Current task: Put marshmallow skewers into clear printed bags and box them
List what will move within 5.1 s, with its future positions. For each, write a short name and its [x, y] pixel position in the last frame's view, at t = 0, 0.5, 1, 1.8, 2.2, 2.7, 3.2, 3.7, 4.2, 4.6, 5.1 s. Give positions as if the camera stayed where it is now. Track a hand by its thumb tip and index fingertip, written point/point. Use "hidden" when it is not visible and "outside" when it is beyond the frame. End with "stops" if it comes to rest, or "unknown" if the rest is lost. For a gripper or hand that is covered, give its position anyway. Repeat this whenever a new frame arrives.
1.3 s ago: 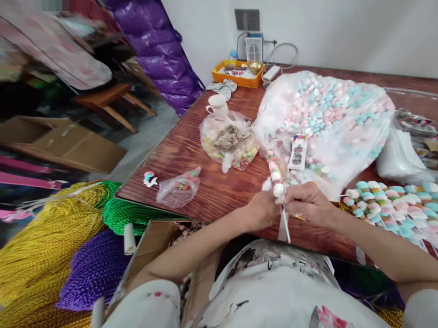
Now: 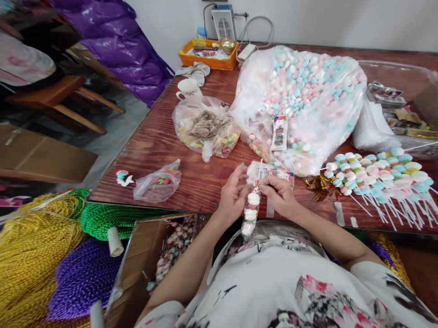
marshmallow skewer in printed bag: [251, 211] [254, 197] hidden hidden hidden hidden hidden hidden hidden hidden hidden
pastel marshmallow skewer: hidden hidden hidden hidden hidden hidden [324, 172] [312, 178] [304, 182] [306, 181] [303, 183]
left hand: [250, 185]/[250, 169] [257, 200]/[262, 192] [196, 233]/[198, 227] [273, 177]/[272, 179] [274, 174]/[273, 178] [272, 174]/[272, 179] [268, 177]/[269, 180] [271, 179]/[270, 181] [273, 179]/[273, 182] [271, 180]/[275, 184] [275, 179]/[272, 187]
right hand: [260, 188]/[263, 195] [260, 192]/[266, 196] [260, 194]/[259, 198] [368, 172]/[359, 168] [370, 189]/[361, 186] [373, 183]/[361, 178] [356, 180]/[356, 178] [340, 180]/[341, 179] [330, 187]/[328, 186] [332, 184]/[331, 183] [326, 195]/[325, 190]

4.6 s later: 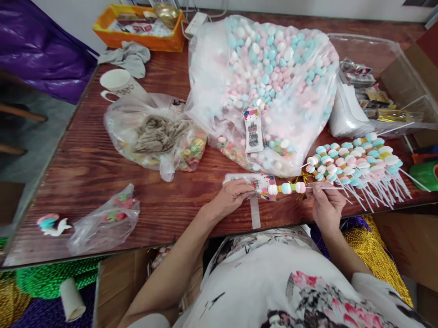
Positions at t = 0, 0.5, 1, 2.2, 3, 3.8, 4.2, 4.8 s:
pastel marshmallow skewer: [289, 189] [285, 194] [289, 190] [284, 192] [273, 203] [274, 211] [270, 205] [267, 208]
clear printed bag: [255, 187] [256, 186] [256, 188] [259, 194] [259, 211] [267, 221] [262, 217] [257, 213]
left hand: [252, 192]/[256, 193] [255, 190]/[254, 198] [257, 191]/[255, 200] [259, 202]/[264, 196] [273, 221]/[266, 216] [283, 247]/[266, 233] unknown
right hand: [315, 189]/[314, 188] [310, 204]/[309, 201] [315, 195]/[314, 194] [306, 186]/[304, 187] [290, 189]/[290, 191] [286, 192]/[284, 194] [280, 188]/[284, 194] [276, 188]/[282, 196]

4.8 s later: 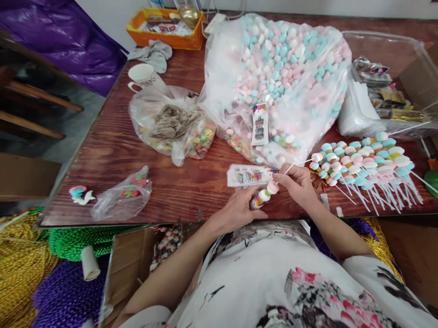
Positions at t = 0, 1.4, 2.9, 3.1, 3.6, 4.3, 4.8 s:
pastel marshmallow skewer: [265, 195] [258, 199] [250, 202] [250, 197] [249, 205] [250, 210] [252, 205]
clear printed bag: [256, 202] [254, 204] [248, 205] [247, 200] [246, 208] [246, 210] [252, 207]
left hand: [266, 215]/[266, 190] [266, 216]/[264, 194] [260, 209]/[259, 187] [257, 215]/[256, 190] [253, 216]/[252, 208] [259, 216]/[251, 217] [269, 213]/[265, 208]
right hand: [275, 176]/[281, 186] [267, 185]/[271, 194] [255, 188]/[259, 196] [261, 179]/[267, 187] [262, 181]/[268, 188] [268, 211]/[269, 213] [255, 196]/[258, 203]

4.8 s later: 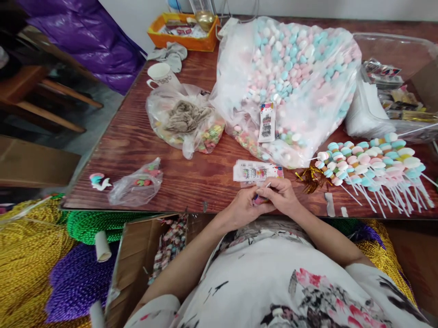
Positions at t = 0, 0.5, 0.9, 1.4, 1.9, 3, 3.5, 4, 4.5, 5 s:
pastel marshmallow skewer: [257, 198] [249, 202] [255, 204] [245, 215] [251, 220] hidden [265, 198] [273, 195] [251, 210] [247, 208]
clear printed bag: [256, 200] [249, 202] [255, 204] [245, 215] [251, 220] hidden [263, 202] [270, 197] [251, 210] [247, 208]
left hand: [272, 207]/[269, 202] [257, 186]/[259, 188] [256, 188]/[262, 188] [262, 199]/[258, 205] [267, 208]/[259, 216] [264, 208]/[266, 210] [266, 199]/[271, 200] [271, 198]/[278, 200] [259, 193]/[262, 197] [252, 190]/[254, 193]
right hand: [259, 189]/[262, 196] [260, 180]/[258, 182] [261, 190]/[260, 195] [263, 188]/[262, 192] [268, 201]/[264, 203] [279, 199]/[280, 205] [329, 188]/[324, 191] [285, 196]/[279, 200] [267, 198]/[268, 198] [266, 202]/[268, 203]

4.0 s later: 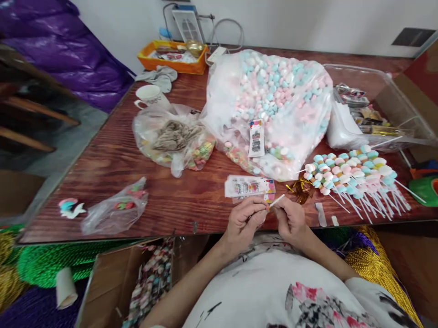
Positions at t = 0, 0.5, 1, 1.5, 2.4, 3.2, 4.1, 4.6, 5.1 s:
pastel marshmallow skewer: [266, 210] [244, 227] [241, 225] [247, 221] [255, 213] [251, 250] [247, 224] [228, 170] [232, 227]
clear printed bag: [264, 212] [244, 227] [241, 225] [247, 223] [254, 215] [251, 250] [247, 224] [228, 170] [232, 227]
gold twist tie: hidden [257, 209] [256, 211] [258, 209] [260, 206] [268, 247] [246, 212] [235, 195] [230, 193]
left hand: [265, 213]/[272, 215] [252, 209]/[255, 212] [245, 206]/[248, 208] [254, 207]/[257, 217] [258, 210]/[258, 220] [266, 248]/[265, 247] [251, 225]/[246, 228] [249, 214]/[252, 210] [230, 200]/[220, 170]
right hand: [278, 210]/[273, 214] [260, 213]/[261, 212] [260, 217]/[262, 218] [259, 212]/[246, 206] [260, 215]/[262, 217] [274, 247]/[271, 245] [267, 224]/[267, 227] [232, 197]/[240, 205] [239, 195]/[240, 201]

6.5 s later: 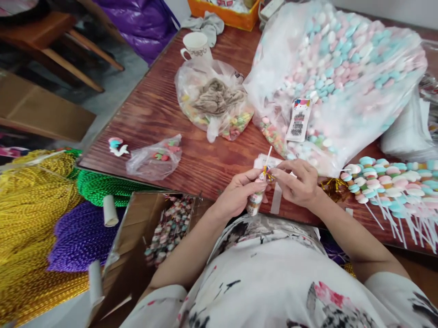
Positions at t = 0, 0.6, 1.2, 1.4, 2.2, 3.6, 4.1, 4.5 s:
pastel marshmallow skewer: [257, 197] [257, 207] [275, 173] [273, 153] [254, 170] hidden hidden hidden
clear printed bag: [257, 197] [257, 207] [275, 173] [273, 153] [254, 170] hidden hidden hidden
gold twist tie: [267, 174] [270, 180] [280, 164] [264, 181] [250, 198] hidden hidden hidden
left hand: [270, 186]/[273, 177] [275, 194]/[278, 194] [269, 189]/[275, 190] [264, 173]/[266, 165] [229, 164]/[261, 188] unknown
right hand: [280, 178]/[270, 175] [277, 186]/[273, 185] [287, 170]/[278, 171] [273, 181]/[270, 189] [263, 200]/[255, 205] [286, 209]/[280, 209] [378, 209]/[372, 201] [391, 186]/[378, 179]

